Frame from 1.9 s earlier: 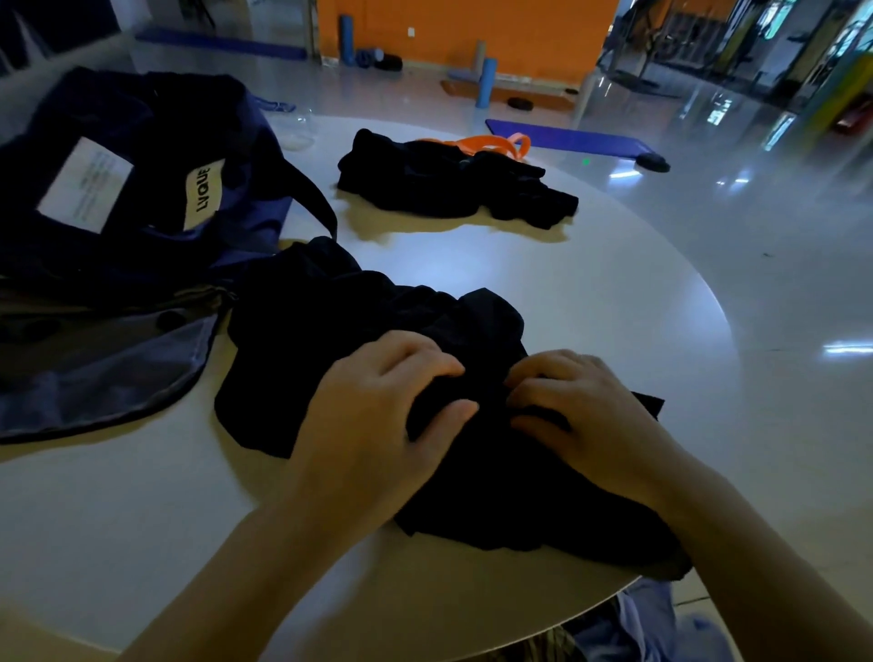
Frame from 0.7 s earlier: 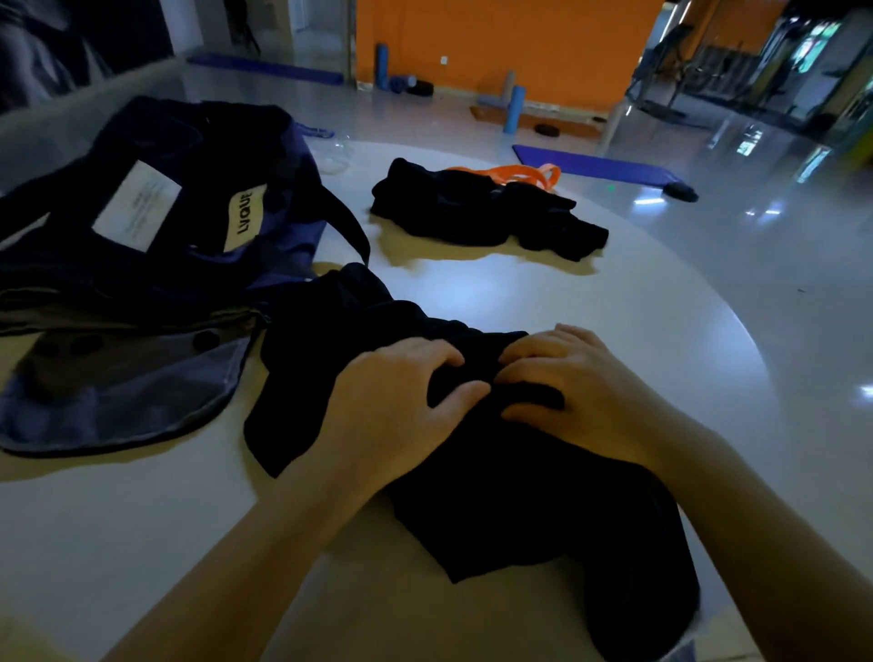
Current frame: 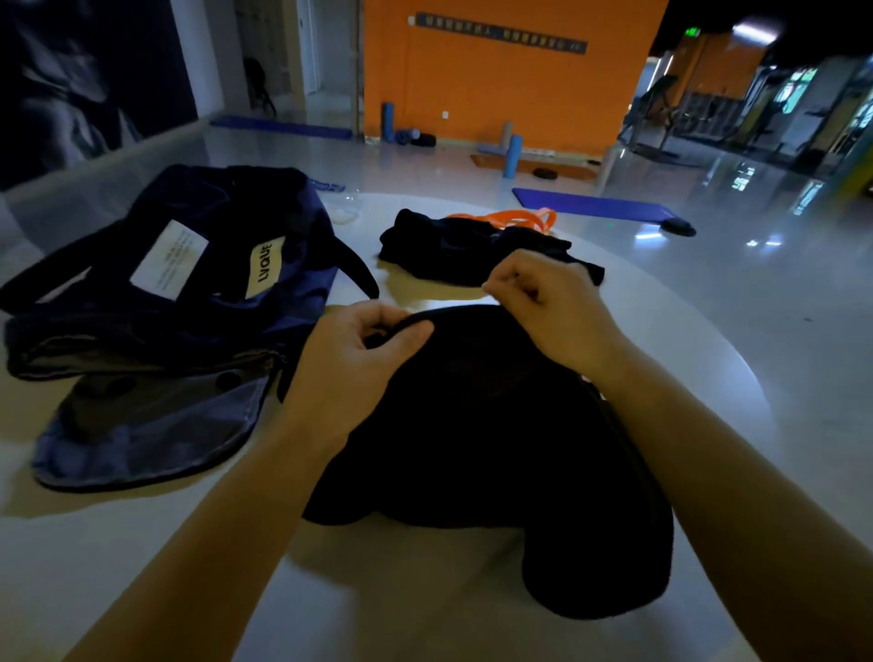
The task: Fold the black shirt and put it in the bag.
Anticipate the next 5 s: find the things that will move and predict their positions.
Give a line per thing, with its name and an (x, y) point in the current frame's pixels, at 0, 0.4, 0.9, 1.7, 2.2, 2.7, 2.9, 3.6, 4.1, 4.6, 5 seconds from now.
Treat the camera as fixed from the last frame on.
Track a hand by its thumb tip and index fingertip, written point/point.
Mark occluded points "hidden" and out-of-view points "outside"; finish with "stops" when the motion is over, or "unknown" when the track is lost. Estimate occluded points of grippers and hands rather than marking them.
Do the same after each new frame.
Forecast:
black shorts with reflective stripes: (484, 430) (462, 461) (462, 457) (479, 462) (457, 510) (443, 469) (437, 493) (412, 481) (545, 105) (570, 71) (515, 91)
left hand: (426, 323)/(430, 330) (492, 399)/(467, 367) (450, 349)/(461, 360) (394, 291)/(399, 287) (490, 388)/(486, 392) (422, 229)/(423, 232) (407, 307)/(405, 315) (471, 281)/(479, 230) outside outside outside
right hand: (488, 283)/(487, 287) (444, 311)/(445, 316) (492, 377)/(493, 355) (507, 267)/(498, 285) (522, 368)/(535, 327) (604, 427)/(612, 372) (590, 419)/(571, 374) (465, 260)/(450, 255) outside outside (649, 37)/(637, 50)

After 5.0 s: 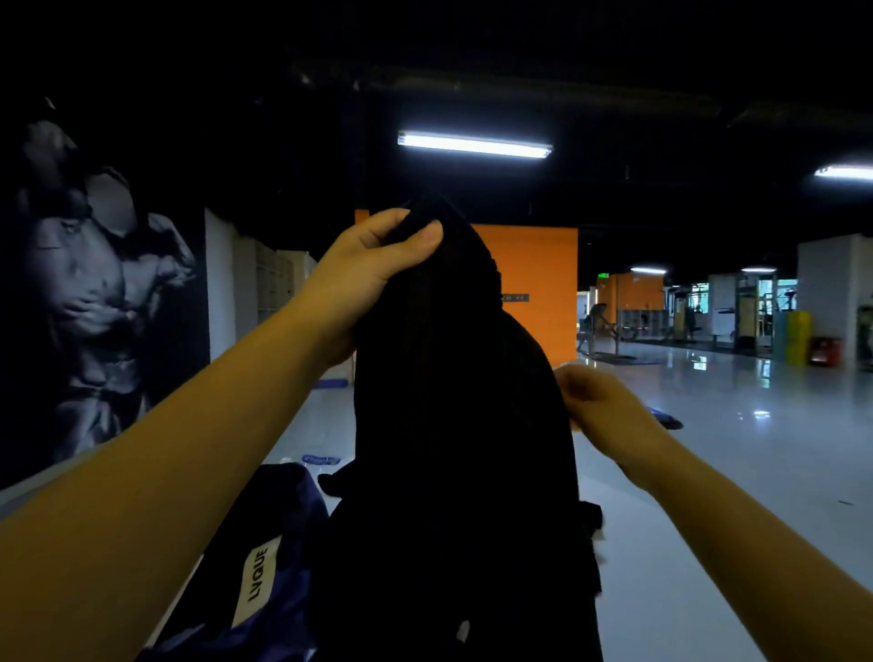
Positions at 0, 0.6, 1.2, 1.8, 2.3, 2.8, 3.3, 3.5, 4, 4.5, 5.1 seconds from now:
black shorts with reflective stripes: (461, 457) (444, 484) (471, 507) (529, 545) (464, 560) (418, 516) (420, 515) (422, 530) (421, 535) (435, 546) outside
left hand: (440, 233)/(451, 229) (399, 266)/(393, 255) (347, 374)/(374, 364) (408, 573)/(413, 539) (342, 424)/(339, 414) (313, 355)/(305, 331) (289, 378)/(307, 339) (288, 401)/(310, 371) (292, 426)/(290, 397) (280, 333)/(276, 323) (263, 384)/(284, 360)
right hand: (546, 393)/(540, 404) (552, 433)/(545, 424) (568, 330)/(546, 338) (559, 312)/(528, 323) (573, 406)/(555, 380) (564, 366)/(574, 358) (585, 366)/(581, 368) (576, 366)/(579, 373) (547, 364)/(567, 361) (598, 310)/(616, 307) (667, 331)/(686, 312)

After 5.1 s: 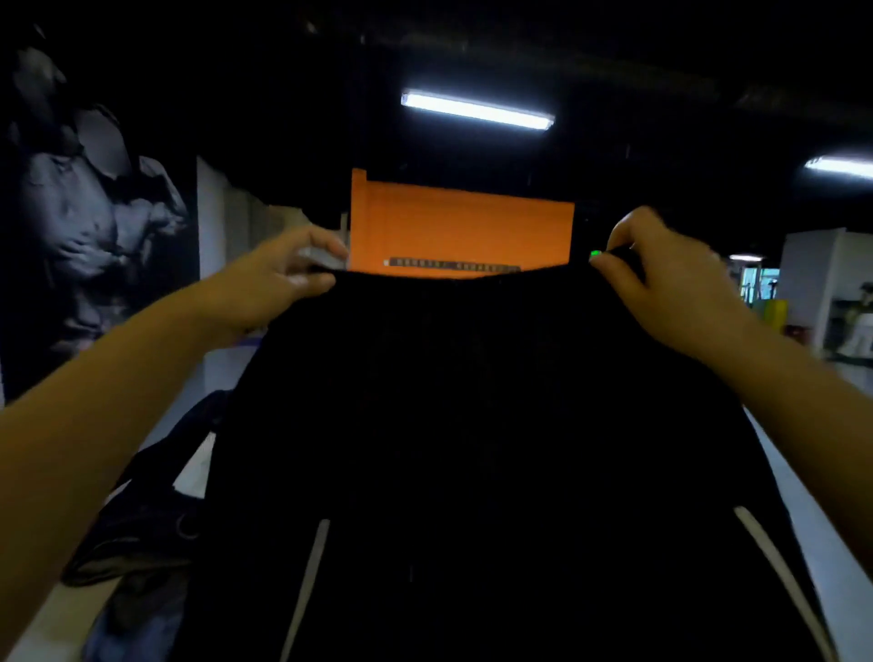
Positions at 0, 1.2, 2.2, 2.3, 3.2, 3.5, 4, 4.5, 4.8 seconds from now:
black shorts with reflective stripes: (484, 478) (466, 590) (472, 584) (472, 586) (476, 571) (485, 579) (462, 579) (459, 574) (463, 572)
left hand: (329, 278)/(352, 257) (395, 467)/(391, 470) (405, 594)/(409, 566) (406, 601)/(408, 573) (550, 626)/(533, 605) (484, 571)/(478, 533) (456, 585)/(448, 562) (451, 590)/(446, 555) (451, 591)/(445, 554)
right hand: (592, 256)/(608, 246) (520, 475)/(534, 473) (600, 620)/(601, 582) (604, 618)/(606, 588) (604, 661)/(586, 643) (548, 540)/(536, 522) (527, 613)/(512, 601) (622, 584)/(615, 579) (594, 634)/(576, 602)

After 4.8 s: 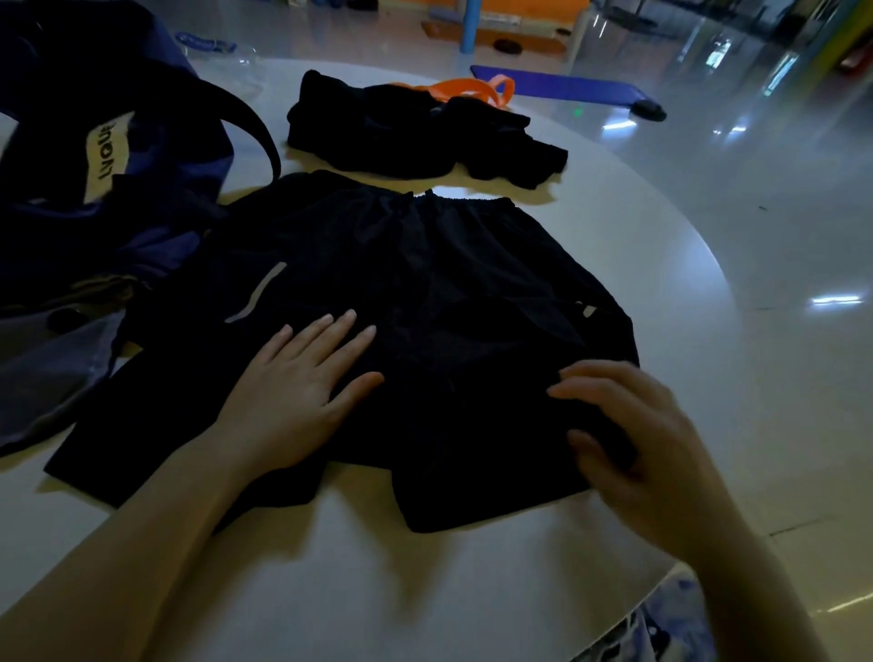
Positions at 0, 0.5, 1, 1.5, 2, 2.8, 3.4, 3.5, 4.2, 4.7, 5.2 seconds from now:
black shorts with reflective stripes: (393, 344) (394, 343) (400, 343) (392, 343) (393, 352) (388, 370) (390, 347) (389, 356) (429, 362) (461, 381) (454, 387)
left hand: (369, 376)/(373, 310) (373, 379)/(377, 311) (370, 380)/(376, 314) (370, 383)/(377, 317) (379, 371)/(371, 315) (377, 377)/(376, 329) (469, 452)/(474, 419) (468, 496)/(491, 470) (264, 492)/(260, 429) (326, 596)/(327, 488) (262, 508)/(280, 476)
right hand: (570, 430)/(553, 389) (533, 449)/(528, 421) (657, 485)/(654, 455) (508, 432)/(490, 421) (539, 529)/(540, 501) (450, 555)/(443, 539) (665, 382)/(654, 374) (723, 394)/(710, 385) (603, 456)/(588, 389) (564, 485)/(545, 452) (508, 502)/(487, 470)

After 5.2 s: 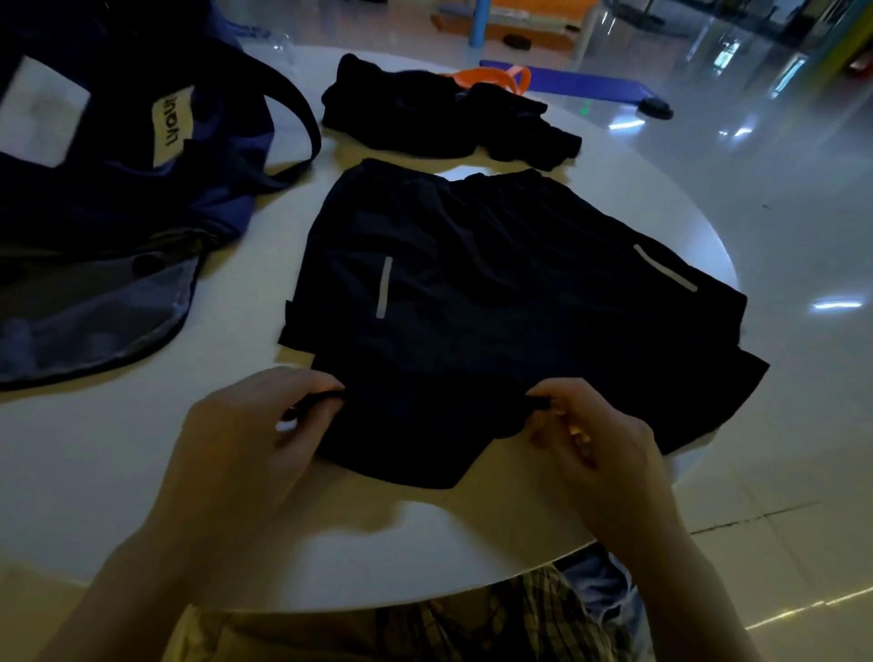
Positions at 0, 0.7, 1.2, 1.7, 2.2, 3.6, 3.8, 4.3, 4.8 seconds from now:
black shorts with reflective stripes: (498, 317) (491, 310) (497, 310) (502, 322) (499, 343) (485, 316) (500, 312) (504, 319) (493, 340)
left hand: (342, 405)/(348, 391) (292, 383)/(301, 369) (336, 425)/(366, 341) (291, 407)/(311, 394) (323, 390)/(334, 358) (366, 238)/(369, 234) (321, 261)/(309, 258) (293, 332)/(294, 284) (282, 361)/(262, 316)
right hand: (541, 414)/(522, 392) (489, 433)/(509, 380) (614, 439)/(609, 377) (606, 470)/(603, 429) (545, 446)/(550, 413) (544, 279)/(510, 266) (557, 285)/(543, 263) (602, 422)/(579, 396) (581, 433)/(583, 384)

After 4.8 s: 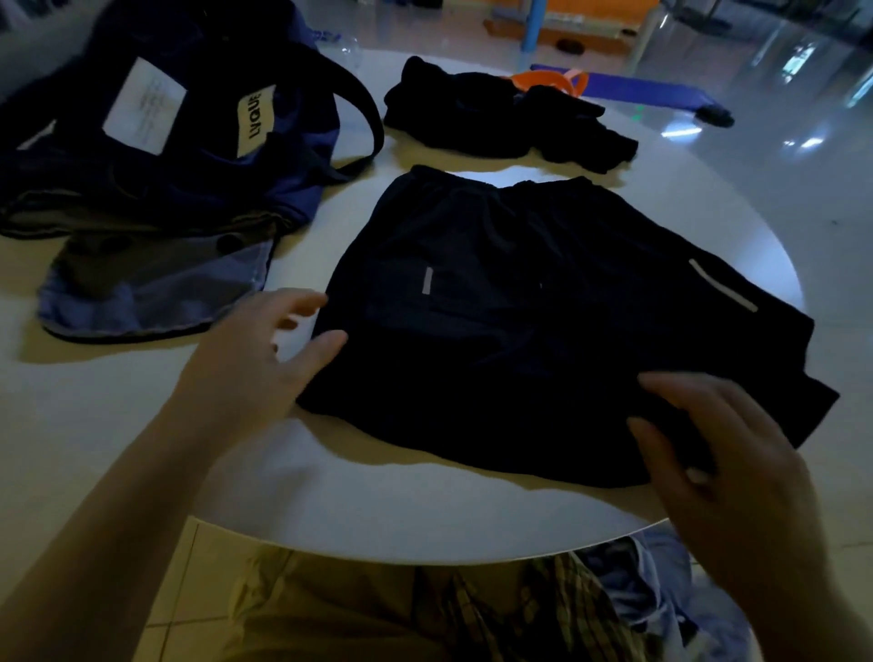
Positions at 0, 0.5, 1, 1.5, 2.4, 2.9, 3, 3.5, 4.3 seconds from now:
black shorts with reflective stripes: (552, 328) (563, 286) (540, 290) (541, 297) (520, 298) (478, 299) (474, 299) (491, 308) (489, 296)
left hand: (354, 334)/(335, 294) (404, 275)/(383, 234) (344, 312)/(357, 309) (344, 308)/(361, 290) (358, 354)/(383, 298) (577, 436)/(615, 405) (597, 436)/(629, 399) (571, 481)/(558, 489) (528, 375)/(530, 380)
right hand: (635, 422)/(638, 376) (559, 326)/(583, 292) (590, 401)/(566, 384) (527, 392)/(528, 364) (525, 399)/(519, 336) (691, 408)/(681, 380) (705, 417)/(694, 390) (730, 385)/(724, 380) (549, 297)/(557, 262)

